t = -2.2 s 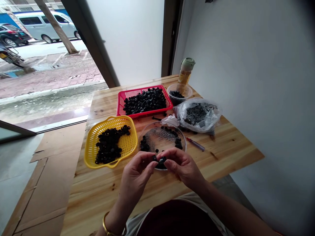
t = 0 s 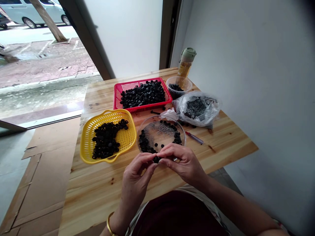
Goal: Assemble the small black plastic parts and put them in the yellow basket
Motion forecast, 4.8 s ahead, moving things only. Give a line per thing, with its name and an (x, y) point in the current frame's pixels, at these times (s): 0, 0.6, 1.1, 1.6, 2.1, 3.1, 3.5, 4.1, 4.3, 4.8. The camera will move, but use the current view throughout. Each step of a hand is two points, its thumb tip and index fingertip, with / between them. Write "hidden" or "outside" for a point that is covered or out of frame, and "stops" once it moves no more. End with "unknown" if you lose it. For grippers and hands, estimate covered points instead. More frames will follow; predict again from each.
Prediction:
small black plastic housing: (156, 159) (154, 161) (153, 161) (153, 164) (155, 168) (164, 124) hidden hidden hidden hidden
small black plastic button insert: (157, 159) (156, 161) (154, 161) (154, 164) (156, 168) (164, 124) hidden hidden hidden hidden
small black plastic button insert: hidden hidden hidden hidden hidden hidden hidden (170, 129) (178, 129) (183, 136)
left hand: (156, 163)/(157, 158) (154, 166)/(154, 158) (154, 166)/(153, 159) (153, 167)/(153, 161) (155, 171)/(157, 165) (145, 159)/(147, 145) (148, 147)/(153, 143) (151, 136)/(153, 139) (155, 135)/(156, 137) (160, 134)/(160, 138)
right hand: (159, 161)/(156, 158) (158, 163)/(155, 162) (156, 164)/(155, 166) (158, 166)/(153, 166) (156, 173)/(157, 166) (161, 127)/(162, 128) (148, 98)/(146, 93) (170, 131)/(166, 130) (179, 130)/(175, 129) (184, 137)/(180, 135)

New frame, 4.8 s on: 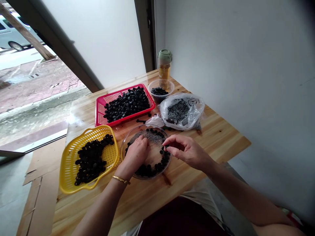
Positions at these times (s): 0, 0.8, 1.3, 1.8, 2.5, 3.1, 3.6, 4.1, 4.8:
small black plastic button insert: (164, 148) (161, 153) (162, 154) (162, 157) (148, 168) (141, 178) (143, 173) (136, 176) (141, 177)
small black plastic housing: hidden hidden hidden hidden hidden hidden hidden (119, 168) (134, 174)
left hand: (147, 145)/(148, 148) (142, 146)/(144, 148) (144, 143)/(145, 144) (152, 157)/(152, 159) (146, 169)/(142, 162) (136, 179)/(137, 170) (109, 146)/(114, 146) (114, 170)/(120, 162) (135, 179)/(138, 172)
right hand: (165, 149)/(162, 147) (164, 153)/(161, 152) (165, 155)/(162, 153) (161, 163)/(161, 155) (149, 169)/(144, 168) (140, 183)/(138, 175) (142, 177)/(141, 171) (135, 181)/(135, 174) (140, 182)/(140, 175)

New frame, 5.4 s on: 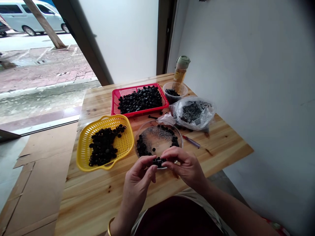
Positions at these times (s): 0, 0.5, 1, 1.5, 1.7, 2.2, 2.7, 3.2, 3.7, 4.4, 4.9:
small black plastic button insert: (160, 161) (160, 162) (157, 165) (157, 169) (159, 174) (166, 179) (164, 165) hidden hidden hidden hidden
small black plastic housing: (156, 161) (155, 162) (156, 165) (156, 169) (159, 174) (166, 179) (164, 165) hidden hidden hidden hidden
small black plastic button insert: (154, 149) (154, 149) (154, 149) (154, 149) (154, 149) (154, 149) (154, 149) (154, 149) (154, 147) (176, 132) (176, 135)
left hand: (156, 164)/(157, 158) (153, 166)/(155, 160) (156, 169)/(157, 163) (156, 172)/(157, 167) (158, 176)/(160, 171) (164, 183)/(168, 175) (152, 171)/(155, 157) (146, 153)/(151, 149) (148, 148)/(152, 145) (155, 143)/(158, 147) (162, 139)/(159, 140)
right hand: (162, 165)/(161, 160) (161, 167)/(159, 162) (159, 170)/(157, 166) (159, 174)/(157, 171) (160, 183)/(160, 171) (169, 191)/(168, 178) (165, 166)/(163, 163) (148, 116)/(146, 113) (156, 148)/(153, 147) (175, 135)/(174, 133) (175, 138)/(172, 135)

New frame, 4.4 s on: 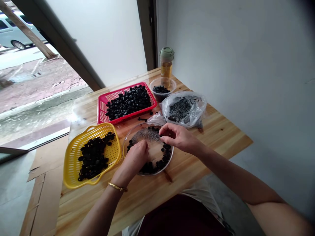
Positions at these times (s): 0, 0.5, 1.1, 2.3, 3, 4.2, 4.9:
small black plastic button insert: (160, 136) (160, 141) (152, 145) hidden (144, 158) (139, 158) (132, 169)
left hand: (146, 148)/(149, 151) (149, 145)/(147, 145) (152, 149)/(151, 150) (138, 156)/(140, 155) (141, 160)/(142, 159) (113, 155)/(115, 145) (123, 162)/(125, 158)
right hand: (161, 139)/(161, 136) (160, 144)/(158, 140) (151, 149)/(150, 144) (147, 149)/(147, 146) (147, 160)/(140, 158) (143, 159)/(143, 154) (138, 169)/(135, 164)

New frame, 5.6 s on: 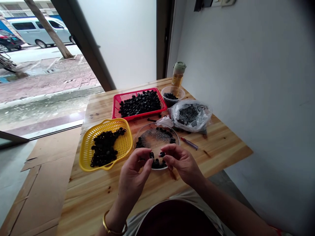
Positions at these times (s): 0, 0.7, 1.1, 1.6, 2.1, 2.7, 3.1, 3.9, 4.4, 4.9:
small black plastic button insert: (162, 154) (156, 159) (155, 160) (152, 162) (153, 162) (152, 164) (151, 165) (161, 179) (159, 183) (161, 140)
small black plastic housing: (152, 155) (149, 158) (151, 160) (150, 162) (151, 162) (151, 164) (150, 164) (161, 179) (159, 183) (161, 140)
left hand: (152, 158)/(152, 152) (148, 160)/(150, 155) (150, 163)/(152, 158) (150, 165)/(150, 159) (151, 166)/(151, 159) (151, 167)/(150, 160) (150, 167)/(147, 161) (158, 181)/(161, 175) (156, 184)/(161, 178) (150, 170)/(151, 156)
right hand: (163, 157)/(160, 152) (158, 161)/(154, 158) (156, 163)/(151, 160) (155, 165)/(151, 162) (156, 166)/(152, 163) (156, 167)/(152, 164) (154, 169)/(150, 166) (164, 193)/(160, 172) (161, 193)/(160, 180) (157, 143)/(161, 143)

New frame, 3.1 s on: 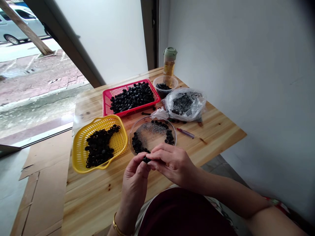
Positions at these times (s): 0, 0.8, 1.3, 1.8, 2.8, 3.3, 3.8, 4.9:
small black plastic button insert: (147, 159) (158, 173) (156, 176) (155, 133) hidden hidden hidden hidden
small black plastic housing: (146, 159) (158, 173) (156, 176) (155, 133) hidden hidden hidden hidden
small black plastic button insert: hidden hidden hidden hidden hidden (159, 128) (167, 136) (160, 144)
left hand: (146, 162)/(143, 156) (155, 174)/(158, 168) (154, 178)/(158, 171) (147, 165)/(147, 150) (142, 149)/(146, 147) (147, 144)/(150, 144) (152, 139)/(155, 138) (126, 147)/(126, 135)
right hand: (150, 163)/(145, 161) (162, 186)/(157, 166) (158, 186)/(157, 173) (151, 136)/(155, 136) (157, 154)/(151, 154) (162, 130)/(155, 130) (168, 139)/(165, 133) (159, 146)/(159, 144)

